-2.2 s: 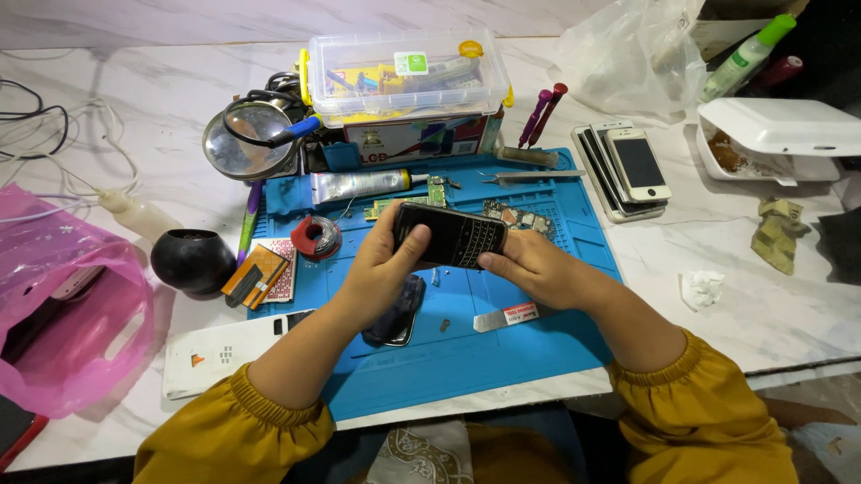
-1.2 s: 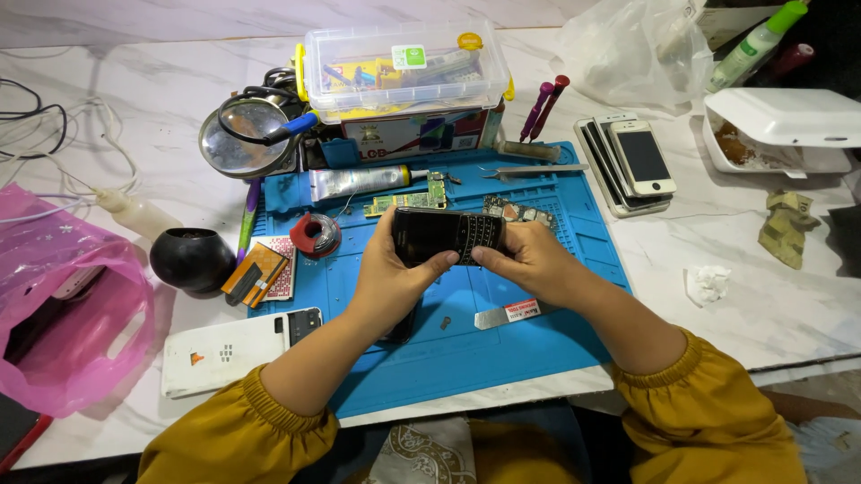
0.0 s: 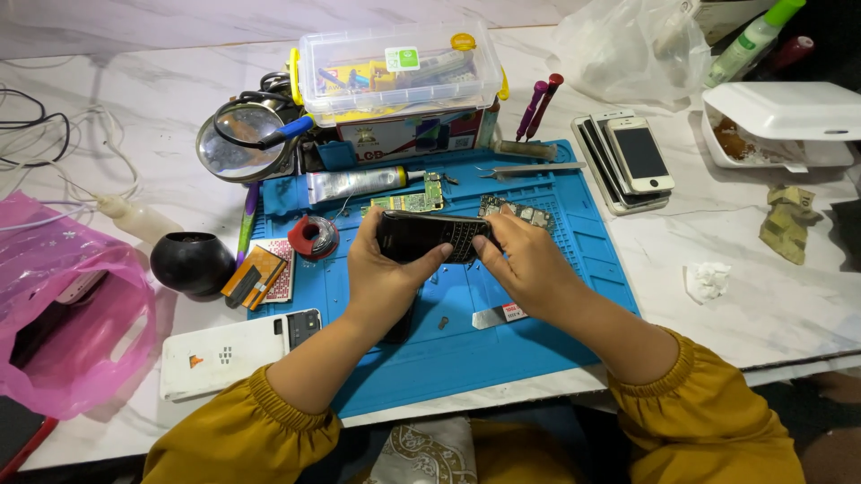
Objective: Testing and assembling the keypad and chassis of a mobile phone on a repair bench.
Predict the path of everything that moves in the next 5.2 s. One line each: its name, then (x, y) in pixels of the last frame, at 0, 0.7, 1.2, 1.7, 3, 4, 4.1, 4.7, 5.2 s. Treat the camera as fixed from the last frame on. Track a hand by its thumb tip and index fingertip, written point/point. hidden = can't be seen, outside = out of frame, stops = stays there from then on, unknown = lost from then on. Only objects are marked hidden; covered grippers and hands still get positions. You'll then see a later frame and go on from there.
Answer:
black BlackBerry keypad phone: (433, 238) (428, 233) (427, 231) (435, 222) (468, 203) (435, 252) (432, 254) (436, 255) (452, 273)
left hand: (450, 247)/(414, 231) (447, 241)/(410, 216) (447, 236)/(413, 216) (403, 211)/(414, 204) (442, 242)/(442, 232) (434, 234)/(436, 229) (436, 236)/(436, 230) (417, 229)/(441, 211) (438, 246)/(458, 235)
right hand: (474, 232)/(484, 254) (469, 239)/(474, 250) (460, 249)/(458, 235) (462, 240)/(463, 227) (457, 258)/(474, 271) (451, 297)/(487, 309) (448, 300)/(485, 314) (500, 213)/(472, 197) (477, 231)/(488, 223)

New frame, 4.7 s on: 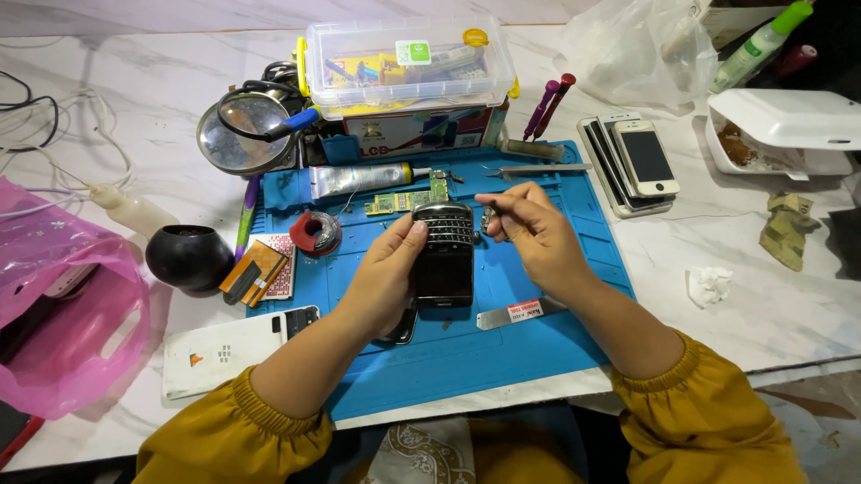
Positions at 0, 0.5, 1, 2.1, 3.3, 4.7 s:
black BlackBerry keypad phone: (443, 255) (458, 274) (459, 281) (456, 281) stops
left hand: (424, 229)/(448, 211) (444, 247)/(464, 235) (435, 243)/(464, 241) (439, 242)/(465, 241) (438, 244)/(466, 250) (448, 252)/(461, 254)
right hand: (507, 214)/(480, 198) (485, 232)/(496, 225) (481, 241)/(479, 254) (483, 240)/(467, 249) (475, 244)/(477, 234) (478, 239)/(473, 240)

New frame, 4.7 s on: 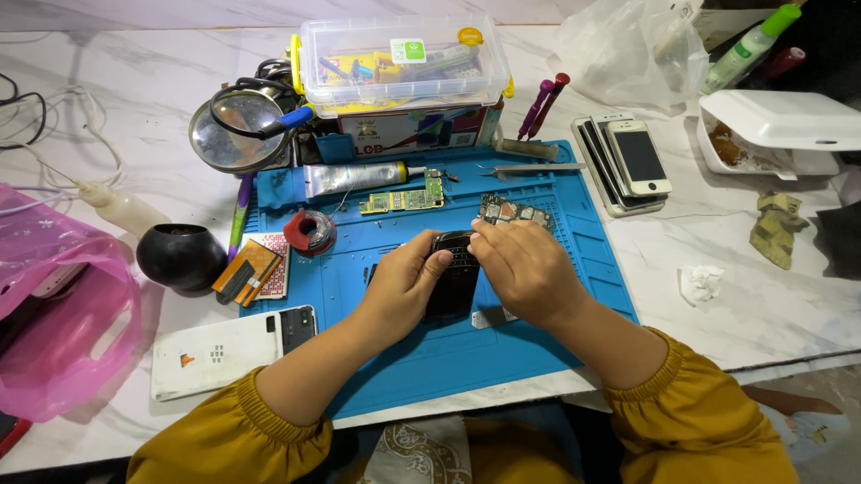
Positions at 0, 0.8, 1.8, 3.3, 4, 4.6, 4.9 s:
black BlackBerry keypad phone: (453, 273) (454, 274) (452, 273) (448, 287) (448, 295) (455, 281) (455, 282)
left hand: (444, 250)/(457, 252) (450, 255)/(456, 257) (448, 251)/(462, 255) (452, 262)/(458, 245) (450, 263)/(460, 253) (446, 266)/(462, 232) (440, 258)/(458, 236)
right hand: (475, 237)/(470, 239) (475, 244)/(479, 243) (472, 250)/(479, 247) (456, 260)/(462, 256) (470, 261)/(464, 259) (473, 242)/(471, 247) (481, 243)/(470, 248)

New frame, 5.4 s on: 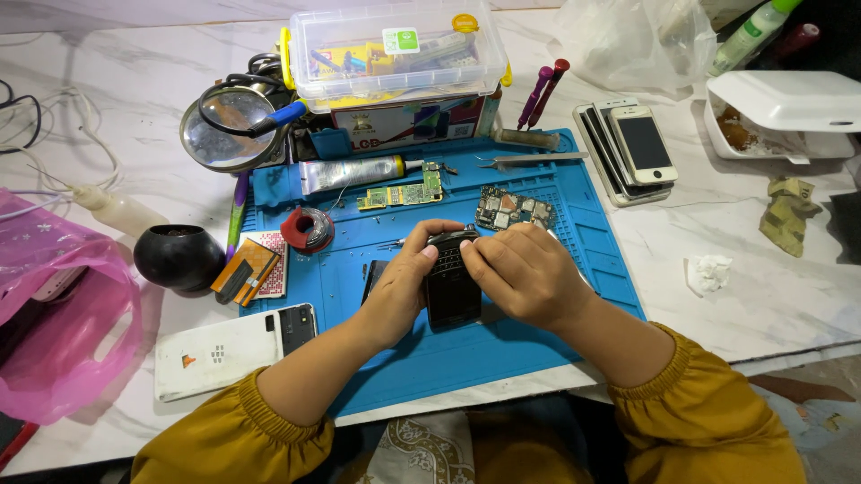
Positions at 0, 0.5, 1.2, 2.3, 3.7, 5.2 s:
black BlackBerry keypad phone: (452, 280) (453, 281) (454, 284) (462, 263) (462, 242) (379, 217)
dark phone back cover: (373, 277) (373, 277) (373, 277) (373, 277) (373, 277) (429, 295)
left hand: (427, 250)/(459, 230) (436, 254)/(466, 230) (436, 253)/(464, 235) (460, 263)/(480, 245) (448, 248)/(448, 220) (329, 186)/(345, 174)
right hand: (476, 242)/(467, 254) (475, 241)/(468, 252) (469, 240)/(467, 235) (522, 192)/(518, 244) (499, 213)/(503, 258) (462, 273)/(450, 274)

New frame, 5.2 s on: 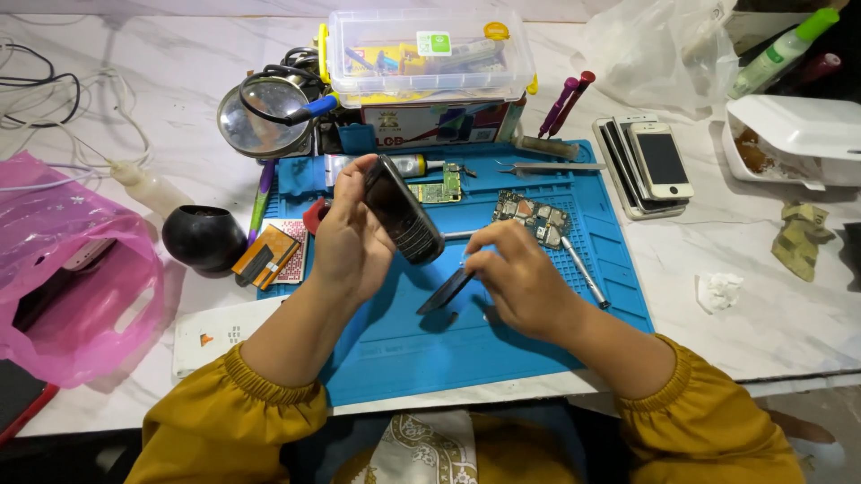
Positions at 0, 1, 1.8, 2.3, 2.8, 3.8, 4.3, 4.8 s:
black BlackBerry keypad phone: (401, 211) (441, 272) (455, 287) (447, 262) (448, 268) (482, 257) (490, 266) (476, 225)
dark phone back cover: (445, 289) (451, 284) (463, 290) (447, 268) (449, 275) (483, 266) (488, 275) (483, 228)
left hand: (355, 177)/(370, 167) (423, 210)/(470, 213) (451, 231)/(490, 213) (402, 201)/(454, 197) (458, 232)/(458, 213) (478, 271)/(469, 231) (479, 261)/(472, 244) (460, 243)/(453, 193)
right hand: (478, 270)/(466, 271) (451, 275)/(459, 243) (461, 290)/(475, 246) (488, 236)/(490, 227) (455, 300)/(484, 319) (491, 261)/(513, 281) (499, 266)/(517, 298) (529, 208)/(502, 195)

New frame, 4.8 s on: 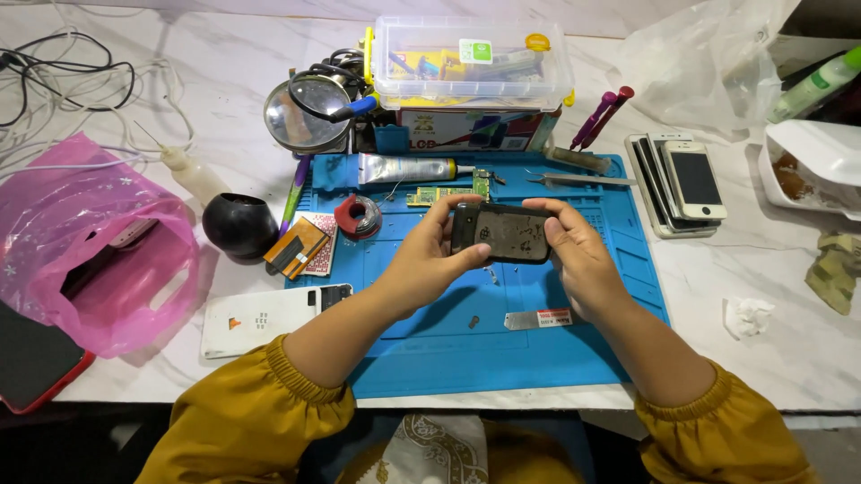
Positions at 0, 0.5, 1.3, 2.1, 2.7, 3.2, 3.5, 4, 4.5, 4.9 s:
black BlackBerry keypad phone: (502, 233) (499, 247) (511, 277) (554, 215) (553, 204) (549, 211) stops
dark phone back cover: (510, 235) (503, 256) hidden hidden hidden hidden hidden hidden hidden hidden
left hand: (486, 249)/(482, 199) (486, 251)/(472, 238) (510, 287)/(501, 268) (326, 267)/(325, 286) outside outside outside outside outside outside
right hand: (556, 219)/(529, 204) (524, 256)/(526, 231) (531, 264)/(491, 261) (553, 224)/(551, 209) (554, 207)/(550, 179) (549, 215)/(547, 189) stops

